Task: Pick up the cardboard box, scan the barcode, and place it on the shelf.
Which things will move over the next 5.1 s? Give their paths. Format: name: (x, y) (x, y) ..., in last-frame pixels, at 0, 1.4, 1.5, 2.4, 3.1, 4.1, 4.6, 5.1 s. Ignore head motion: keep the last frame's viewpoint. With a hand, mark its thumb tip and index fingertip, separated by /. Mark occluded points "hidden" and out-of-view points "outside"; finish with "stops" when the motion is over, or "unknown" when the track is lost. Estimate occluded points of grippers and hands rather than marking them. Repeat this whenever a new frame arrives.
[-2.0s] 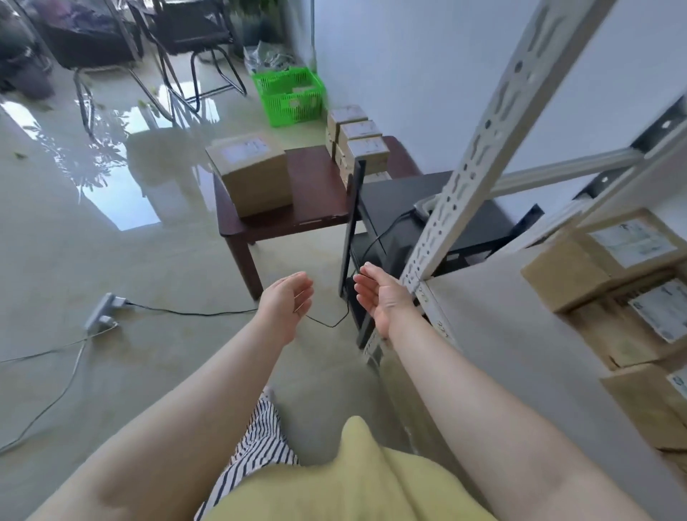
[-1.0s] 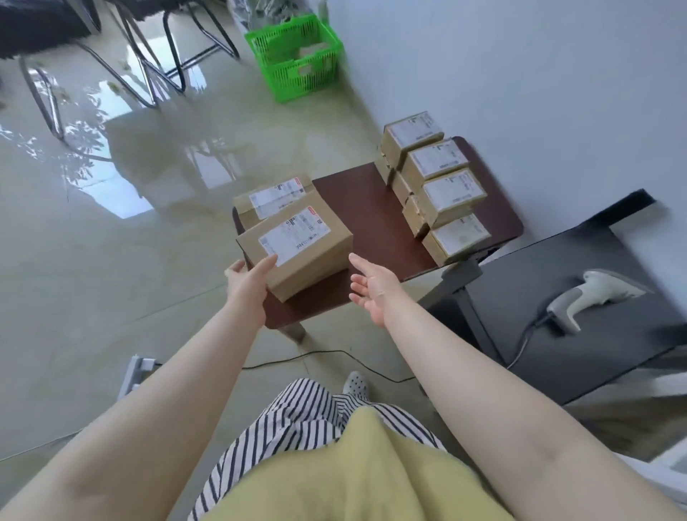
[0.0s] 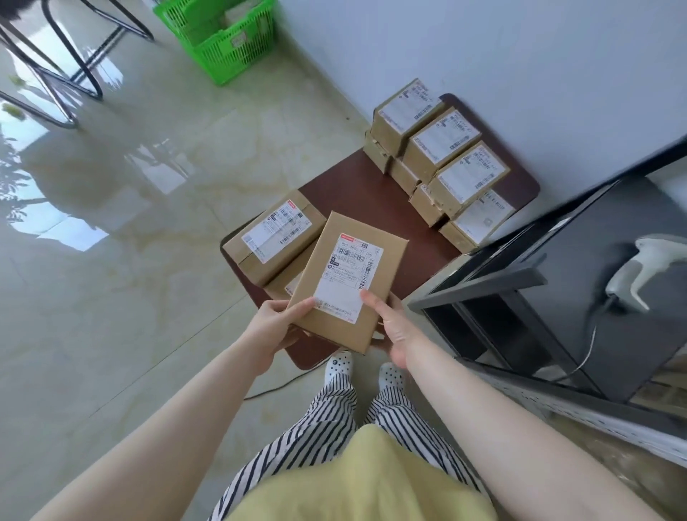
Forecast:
wide cardboard box with red-marked label: (348, 280) (519, 163) (517, 163) (486, 161) (477, 150) (481, 153) (541, 161) (560, 179)
gray corded barcode scanner: (647, 266) (653, 264) (664, 257) (670, 164) (639, 145) (660, 198) (646, 264) (634, 266)
left hand: (317, 301)/(314, 308) (540, 176)/(508, 146) (535, 178)/(503, 144) (498, 177)/(475, 128) (492, 168)/(450, 129) (497, 167)/(454, 136) (559, 185)/(534, 144) (578, 209)/(545, 169)
right hand: (357, 291)/(372, 288) (625, 267)/(661, 277) (640, 261)/(668, 271) outside/(657, 185) (665, 120)/(613, 146) (665, 181)/(647, 198) (649, 251)/(644, 271) (633, 257)/(635, 277)

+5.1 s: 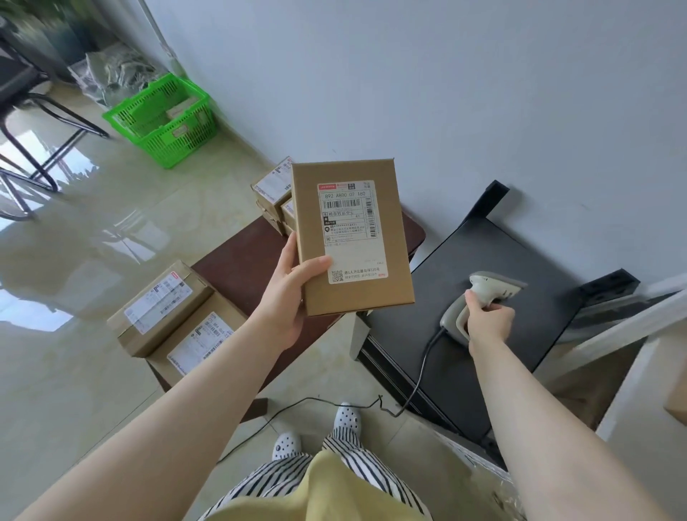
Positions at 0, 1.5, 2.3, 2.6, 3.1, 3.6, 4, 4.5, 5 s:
wide cardboard box with red-marked label: (352, 236) outside outside hidden hidden hidden hidden hidden hidden
left hand: (332, 265)/(322, 232) outside outside outside unknown
right hand: (468, 292)/(480, 310) outside outside unknown

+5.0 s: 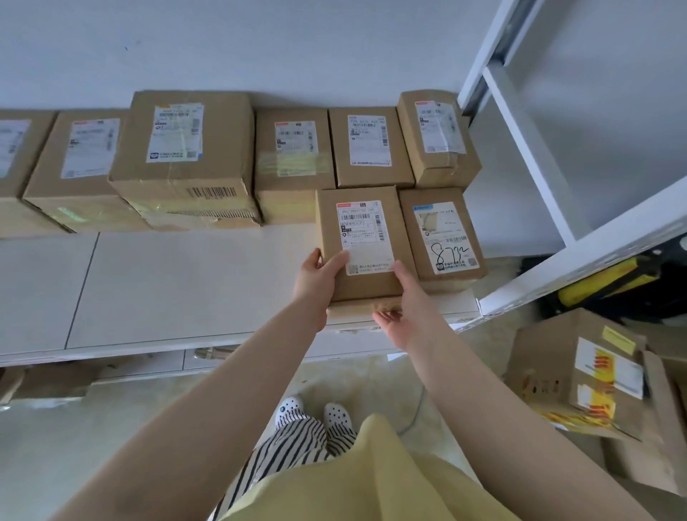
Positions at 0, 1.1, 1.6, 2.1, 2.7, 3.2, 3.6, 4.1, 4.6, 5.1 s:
wide cardboard box with red-marked label: (364, 247) (353, 258) hidden hidden hidden hidden hidden hidden hidden hidden
left hand: (348, 257)/(342, 252) (104, 408)/(105, 408) outside outside outside outside outside outside outside outside
right hand: (385, 260)/(382, 284) (217, 330)/(213, 333) outside outside outside outside outside outside outside outside

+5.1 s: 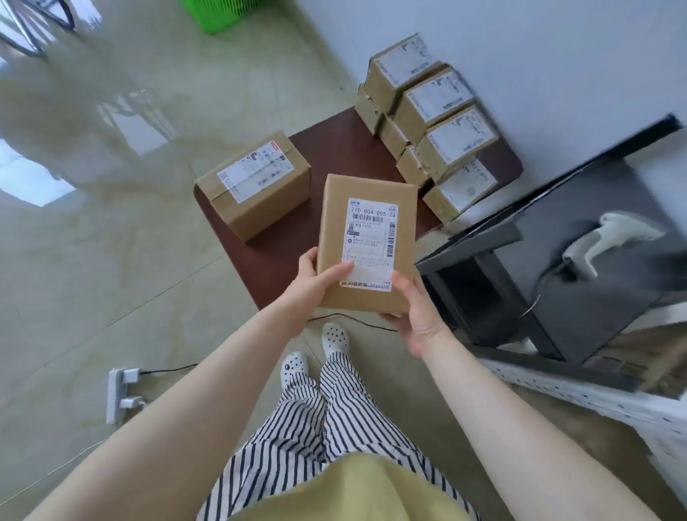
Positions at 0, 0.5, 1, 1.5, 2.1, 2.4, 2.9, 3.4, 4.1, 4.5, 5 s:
flat cardboard box with white label: (367, 244) (533, 168) (588, 113) (569, 124) (556, 111) (555, 112) (534, 113) (547, 110) (546, 115) (508, 131) (551, 112)
gray corded barcode scanner: (606, 238) (606, 238) (609, 238) (601, 243) (678, 203) outside outside outside outside (665, 216) (619, 232)
left hand: (352, 266)/(324, 251) (531, 210)/(472, 154) (624, 143)/(553, 98) (608, 144)/(537, 105) (586, 127)/(521, 94) (582, 123)/(534, 84) (559, 120)/(502, 83) (577, 121)/(504, 83) (583, 128)/(502, 90) (547, 143)/(476, 108) (577, 137)/(541, 107)
right hand: (387, 274)/(390, 257) (575, 221)/(563, 193) (628, 222)/(644, 244) (594, 248)/(623, 257) outside/(673, 208) outside outside/(681, 169) outside/(686, 97) outside/(673, 114) (674, 197)/(639, 221) (600, 232)/(609, 245)

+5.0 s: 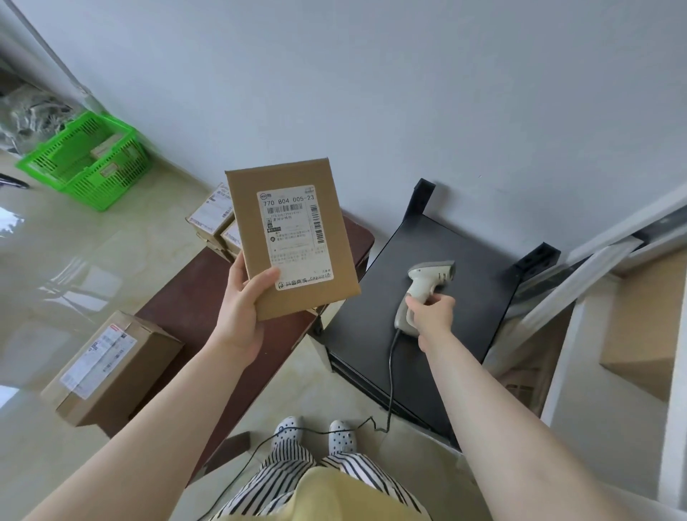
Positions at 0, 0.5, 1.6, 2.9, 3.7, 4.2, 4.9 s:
flat cardboard box with white label: (292, 238) (303, 240) outside outside outside outside outside
left hand: (279, 275)/(267, 248) (288, 281)/(279, 253) outside outside outside outside outside
right hand: (408, 295)/(427, 299) (410, 295)/(423, 308) outside outside outside outside outside

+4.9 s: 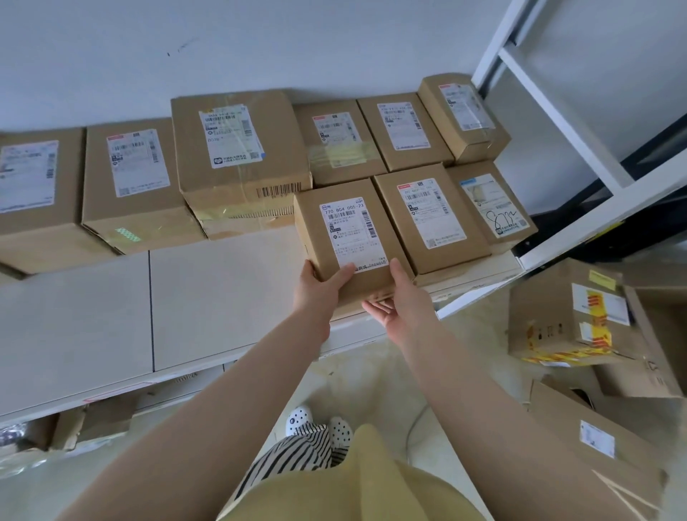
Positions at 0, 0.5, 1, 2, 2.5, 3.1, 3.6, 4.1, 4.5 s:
left hand: (352, 266)/(335, 262) (350, 264)/(336, 258) (340, 258)/(297, 261) outside outside outside unknown
right hand: (385, 260)/(382, 278) (390, 259)/(378, 276) (389, 258)/(385, 280) outside outside outside outside outside outside

